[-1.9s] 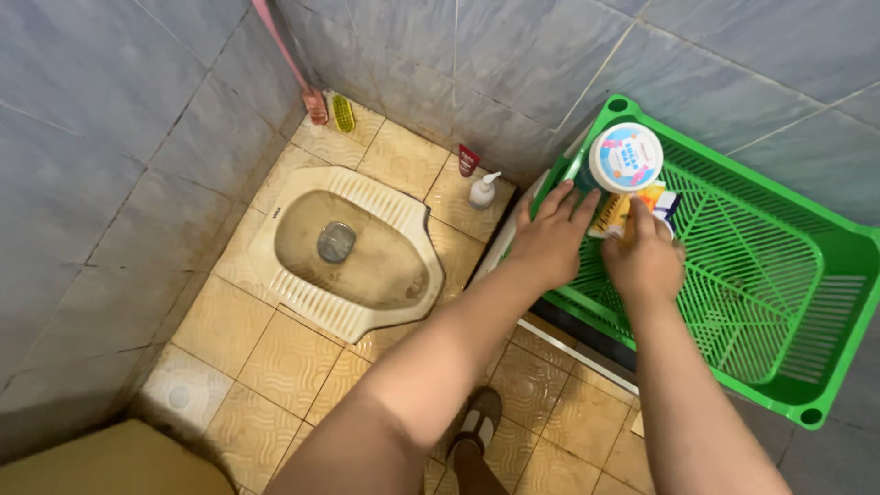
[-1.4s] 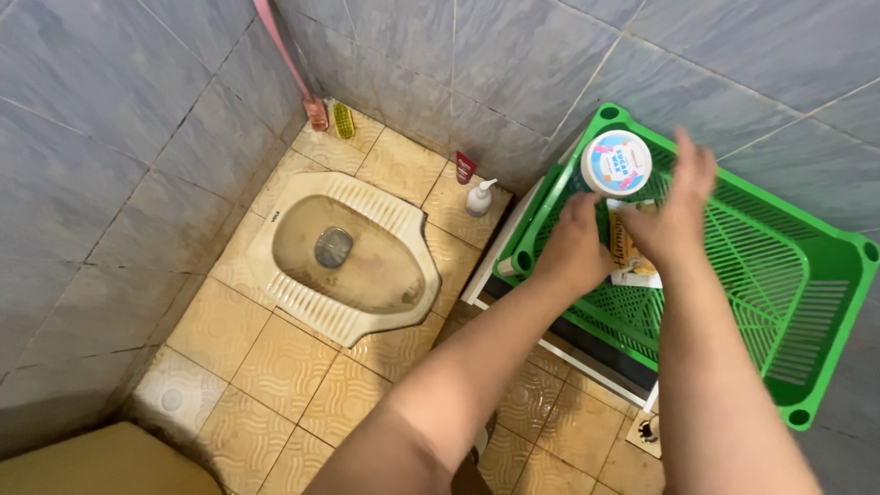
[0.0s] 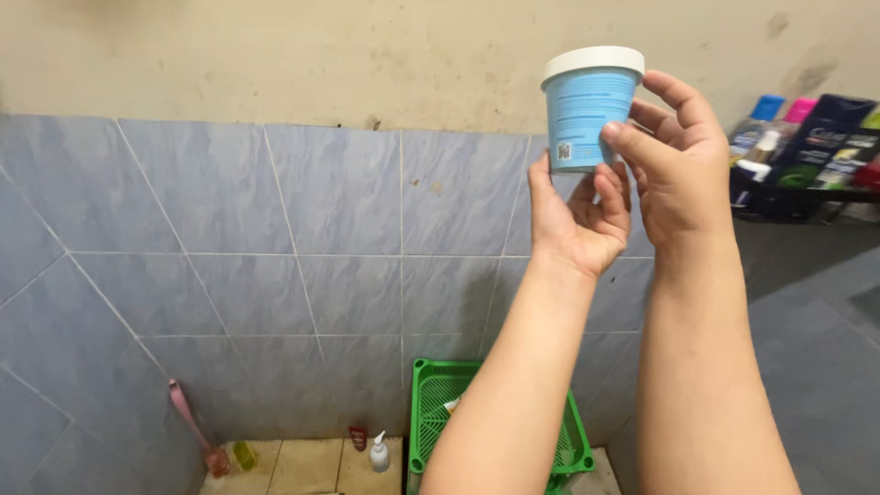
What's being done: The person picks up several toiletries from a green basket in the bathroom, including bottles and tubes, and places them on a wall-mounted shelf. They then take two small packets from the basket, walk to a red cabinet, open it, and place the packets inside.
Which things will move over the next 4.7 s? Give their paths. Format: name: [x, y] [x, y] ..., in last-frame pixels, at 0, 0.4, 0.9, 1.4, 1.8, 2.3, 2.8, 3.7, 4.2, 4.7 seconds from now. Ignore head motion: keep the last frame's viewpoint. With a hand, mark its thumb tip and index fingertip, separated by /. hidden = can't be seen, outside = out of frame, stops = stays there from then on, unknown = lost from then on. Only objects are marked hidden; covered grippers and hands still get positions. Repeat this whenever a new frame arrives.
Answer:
blue sugar wax tub with white lid: [590, 110] [688, 75] [782, 118] outside outside outside outside outside outside outside
left hand: [546, 135]/[610, 145] [696, 149]/[624, 97] [778, 186]/[719, 127] outside/[871, 113] outside outside outside/[859, 112] outside/[873, 114] [866, 120]/outside outside
right hand: [622, 128]/[654, 76] [677, 99]/[679, 73] [795, 129]/[787, 84] outside outside outside outside outside outside outside

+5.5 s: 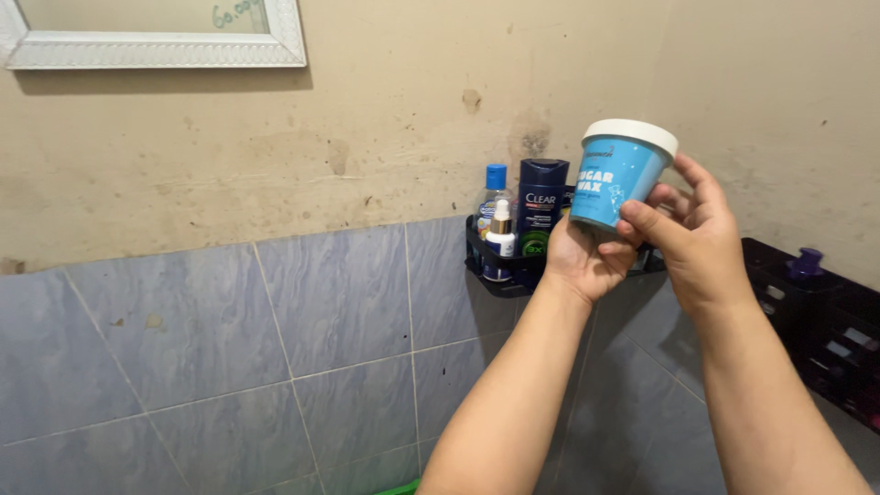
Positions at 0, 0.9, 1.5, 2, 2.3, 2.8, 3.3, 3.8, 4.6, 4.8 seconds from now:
blue sugar wax tub with white lid: [619, 176] [634, 130] [611, 205] [640, 137] [629, 154] [600, 180] [573, 192] [574, 182] [551, 162] hidden
left hand: [592, 189]/[647, 187] [600, 137]/[611, 135] [586, 217]/[575, 190] [615, 156]/[593, 91] [601, 166]/[601, 106] [613, 151]/[602, 144] [562, 170]/[557, 169] [539, 163]/[553, 173] [503, 146]/[549, 70] [430, 232]/[436, 178]
right hand: [633, 211]/[671, 157] [626, 156]/[650, 105] [602, 222]/[615, 188] [627, 155]/[625, 142] [616, 170]/[621, 162] [593, 190]/[625, 148] [581, 208]/[585, 169] [599, 213]/[587, 200] [569, 152]/[615, 99] [439, 235]/[446, 179]

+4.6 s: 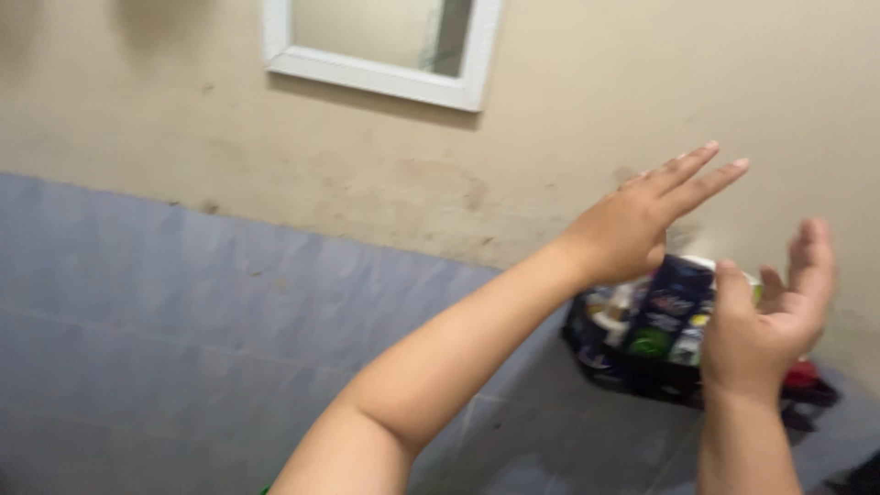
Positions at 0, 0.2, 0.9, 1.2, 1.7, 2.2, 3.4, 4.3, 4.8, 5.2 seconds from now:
left hand: [646, 231]/[731, 173] [543, 294]/[571, 248] outside outside outside outside outside outside unknown
right hand: [725, 262]/[807, 224] [551, 300]/[579, 250] outside outside outside outside outside outside unknown

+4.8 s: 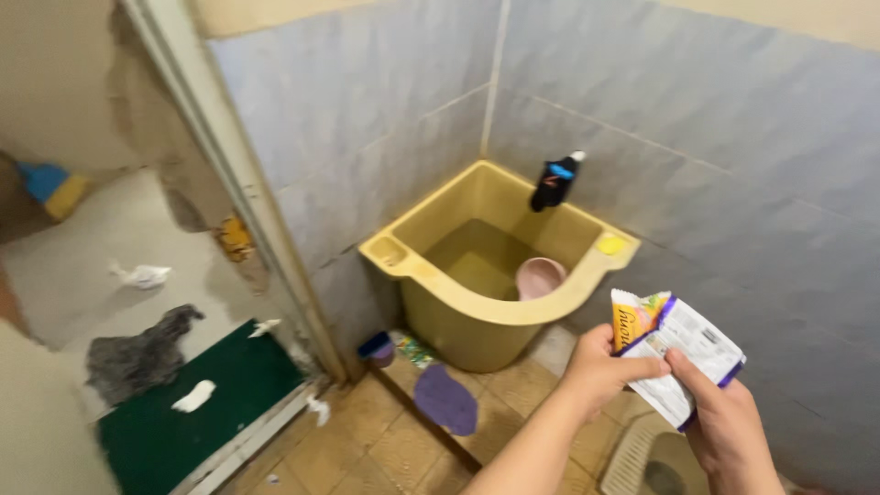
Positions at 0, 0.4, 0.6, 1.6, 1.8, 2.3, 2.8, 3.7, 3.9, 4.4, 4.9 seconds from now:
yellow soap packet and white-purple sachet: [677, 352] [563, 290] [610, 303] [621, 290] [617, 281] [627, 288] [655, 309] [652, 298] [656, 294] [619, 246] [384, 241]
yellow bar of soap: [612, 245] [612, 245] [612, 245] [612, 245] [612, 245] [617, 252] [622, 259] [613, 256] [618, 258] hidden hidden
left hand: [662, 366]/[653, 340] [559, 293]/[561, 285] [597, 295]/[603, 298] [609, 287]/[606, 288] [600, 283]/[599, 282] [612, 279]/[606, 284] [620, 288]/[611, 278] [615, 269]/[615, 275] [620, 284]/[619, 283] [597, 249]/[595, 244] [341, 247]/[365, 238]
right hand: [677, 358]/[669, 339] [570, 301]/[565, 292] [614, 308]/[607, 302] [625, 292]/[621, 290] [614, 284]/[615, 280] [630, 294]/[632, 294] [664, 316]/[659, 311] [665, 307]/[655, 303] [668, 300]/[660, 297] [624, 254]/[624, 246] [386, 245]/[375, 236]

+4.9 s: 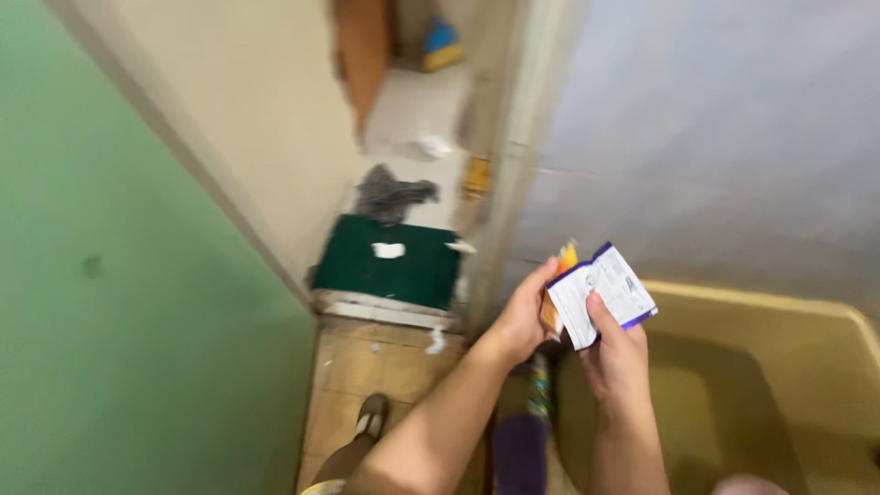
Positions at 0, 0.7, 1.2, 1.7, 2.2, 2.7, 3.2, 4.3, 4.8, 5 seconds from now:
yellow soap packet and white-purple sachet: [597, 294] [404, 118] [423, 39] outside outside outside outside outside outside outside
left hand: [550, 258]/[585, 269] [381, 116]/[386, 112] [406, 45]/[409, 37] outside outside outside outside outside outside outside
right hand: [596, 298]/[597, 276] [407, 121]/[417, 112] [423, 40]/[427, 30] outside outside outside outside outside outside outside

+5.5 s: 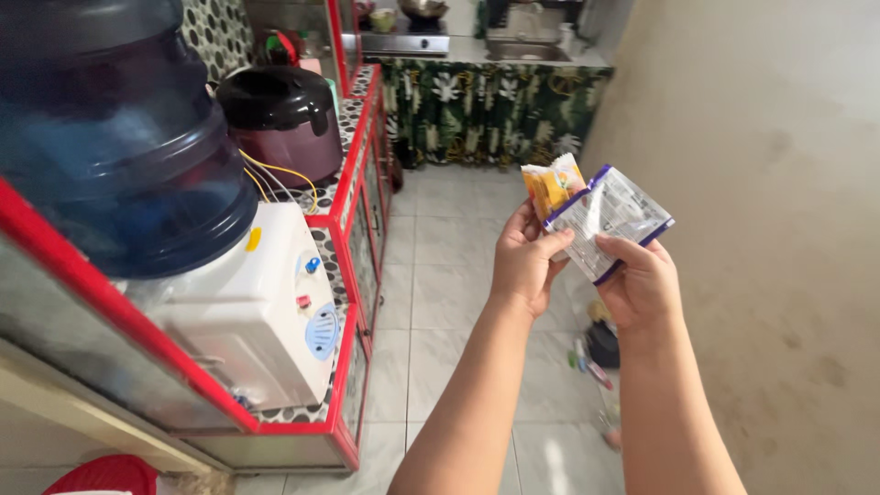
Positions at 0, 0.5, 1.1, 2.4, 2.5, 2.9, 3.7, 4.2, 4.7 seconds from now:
yellow soap packet and white-purple sachet: [598, 217] [547, 112] [462, 16] outside outside outside outside outside outside
left hand: [567, 231]/[547, 194] [529, 126]/[513, 103] [455, 27]/[436, 15] outside outside outside outside outside outside
right hand: [603, 240]/[606, 205] [554, 125]/[552, 106] [470, 28]/[461, 10] outside outside outside outside outside outside

